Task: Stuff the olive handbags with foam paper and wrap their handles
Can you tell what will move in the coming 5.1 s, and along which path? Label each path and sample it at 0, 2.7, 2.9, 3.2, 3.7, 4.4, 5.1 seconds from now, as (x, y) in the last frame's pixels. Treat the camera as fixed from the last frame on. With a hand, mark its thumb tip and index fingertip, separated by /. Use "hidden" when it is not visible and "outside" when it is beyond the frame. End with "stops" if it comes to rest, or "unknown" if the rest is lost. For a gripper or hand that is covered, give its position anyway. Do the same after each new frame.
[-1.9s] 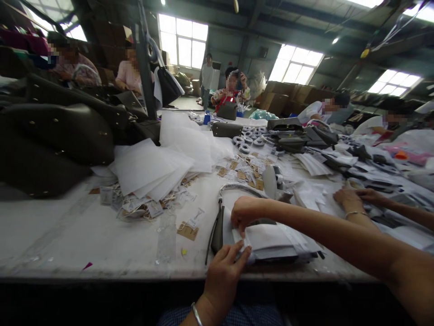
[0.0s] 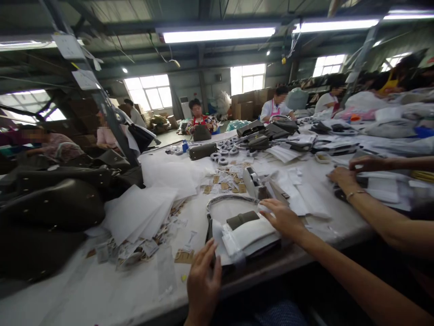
olive handbag wrapped in white foam paper: (243, 235) hidden hidden (235, 214) (236, 232) (237, 224) (237, 215)
coiled strap wrapped in white paper: hidden (231, 142) (272, 139) (248, 208) (227, 205) (221, 182) (225, 187)
right hand: (260, 212)/(257, 205) (230, 150)/(233, 146) (263, 154)/(267, 149) (248, 220)/(250, 212) (220, 216)/(218, 208) (289, 205)/(284, 203) (290, 203)/(291, 204)

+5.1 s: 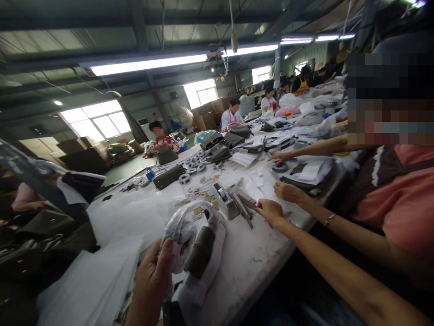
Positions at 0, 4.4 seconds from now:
flat gray-brown strip: (250, 205) (232, 248)
right hand: (257, 209)/(258, 209) (244, 259)/(242, 259)

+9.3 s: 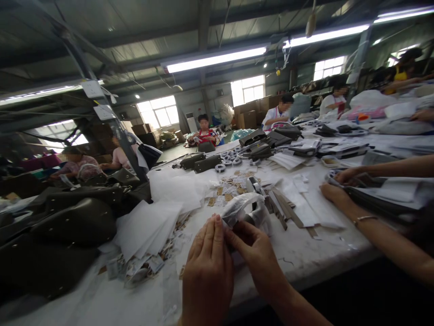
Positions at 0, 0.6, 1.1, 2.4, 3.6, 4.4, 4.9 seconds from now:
olive handbag wrapped in white foam paper: (244, 226) (231, 245) (221, 221) (221, 230) (223, 232) (227, 234) (224, 227)
coiled strap wrapped in white paper: (231, 217) (203, 211) (204, 199) (211, 207) (220, 211) (220, 214) (207, 215)
flat gray-brown strip: (225, 223) (200, 213) (203, 206) (211, 210) (217, 218) (217, 218) (207, 218)
piece of clear tape: hidden hidden hidden (242, 213) (225, 215) (222, 214) hidden
left hand: (220, 244)/(220, 219) (208, 213)/(204, 211) (206, 205)/(200, 205) (214, 211)/(212, 208) (220, 218)/(220, 219) (219, 217)/(217, 215) (203, 244)/(196, 221)
right hand: (225, 235)/(223, 230) (262, 192)/(260, 196) (258, 186)/(261, 192) (244, 218)/(243, 217) (227, 221)/(224, 223) (227, 216)/(218, 209) (243, 237)/(239, 231)

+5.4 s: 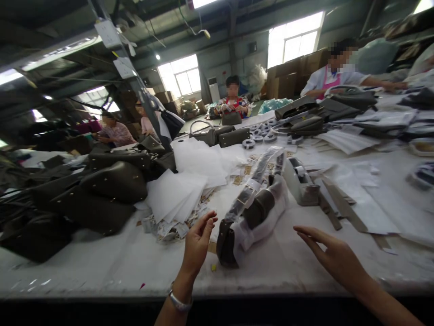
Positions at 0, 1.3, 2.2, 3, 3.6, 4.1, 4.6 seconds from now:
hang tag with string loop: hidden (231, 254) (287, 260) (317, 279) (252, 236) (262, 249) (260, 231)
left hand: (209, 219)/(212, 212) (224, 230)/(225, 225) (287, 217)/(289, 205) (285, 212)/(283, 203) (243, 218)/(243, 214) (245, 217)/(244, 215) (219, 211)/(220, 207)
right hand: (302, 237)/(295, 229) (230, 271)/(227, 228) (289, 261)/(286, 232) (298, 246)/(281, 236) (243, 213)/(236, 219) (237, 223)/(230, 214) (255, 225)/(253, 225)

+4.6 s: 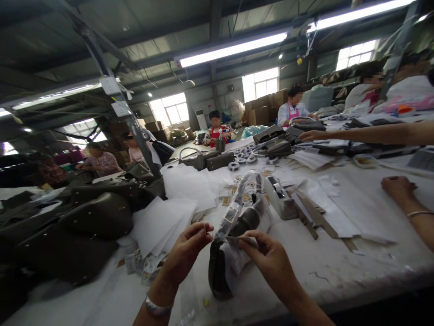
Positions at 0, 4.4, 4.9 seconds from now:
olive handbag with metal studs: (220, 161) (220, 163) (221, 145)
right hand: (239, 241)/(238, 242) (218, 165)/(213, 155) (218, 141)/(221, 141)

